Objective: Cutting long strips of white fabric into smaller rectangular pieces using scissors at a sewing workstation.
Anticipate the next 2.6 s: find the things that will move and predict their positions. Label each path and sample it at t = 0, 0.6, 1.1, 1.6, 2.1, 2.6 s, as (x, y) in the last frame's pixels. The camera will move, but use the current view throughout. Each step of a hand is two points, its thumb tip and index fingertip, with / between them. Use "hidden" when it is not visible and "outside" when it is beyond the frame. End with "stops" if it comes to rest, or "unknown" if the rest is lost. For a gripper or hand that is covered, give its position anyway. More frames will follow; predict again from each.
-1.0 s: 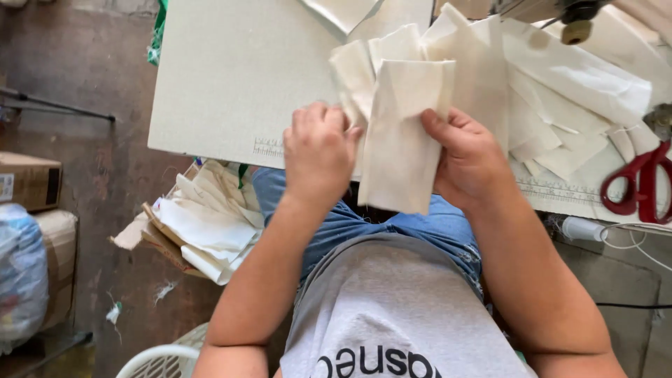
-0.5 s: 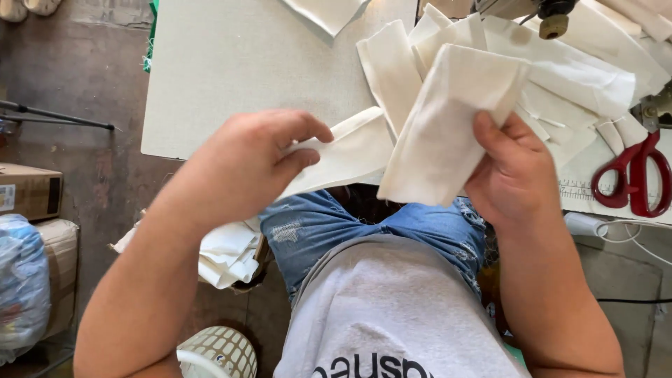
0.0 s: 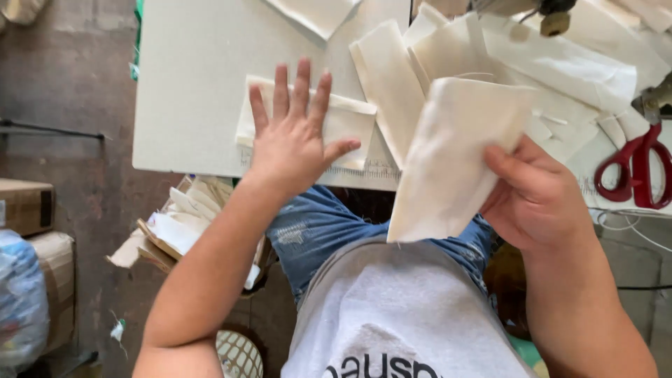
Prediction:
folded white fabric rectangle: (457, 158) (272, 138) (285, 118) (285, 118) hidden hidden
folded white fabric rectangle: (386, 86) (386, 86) (388, 77) (307, 158) (309, 123) (321, 128)
white fabric piece: (318, 15) (318, 15) (318, 15) (318, 15) (318, 15) outside
left hand: (360, 139)/(326, 72) (246, 87)/(242, 98) (367, 152)/(329, 79) (273, 126)/(268, 122) (383, 144)/(349, 74) outside
right hand: (491, 153)/(472, 118) (355, 124)/(355, 100) (412, 132)/(414, 126) (378, 138)/(379, 104) (390, 163)/(383, 153) (415, 163)/(409, 160)

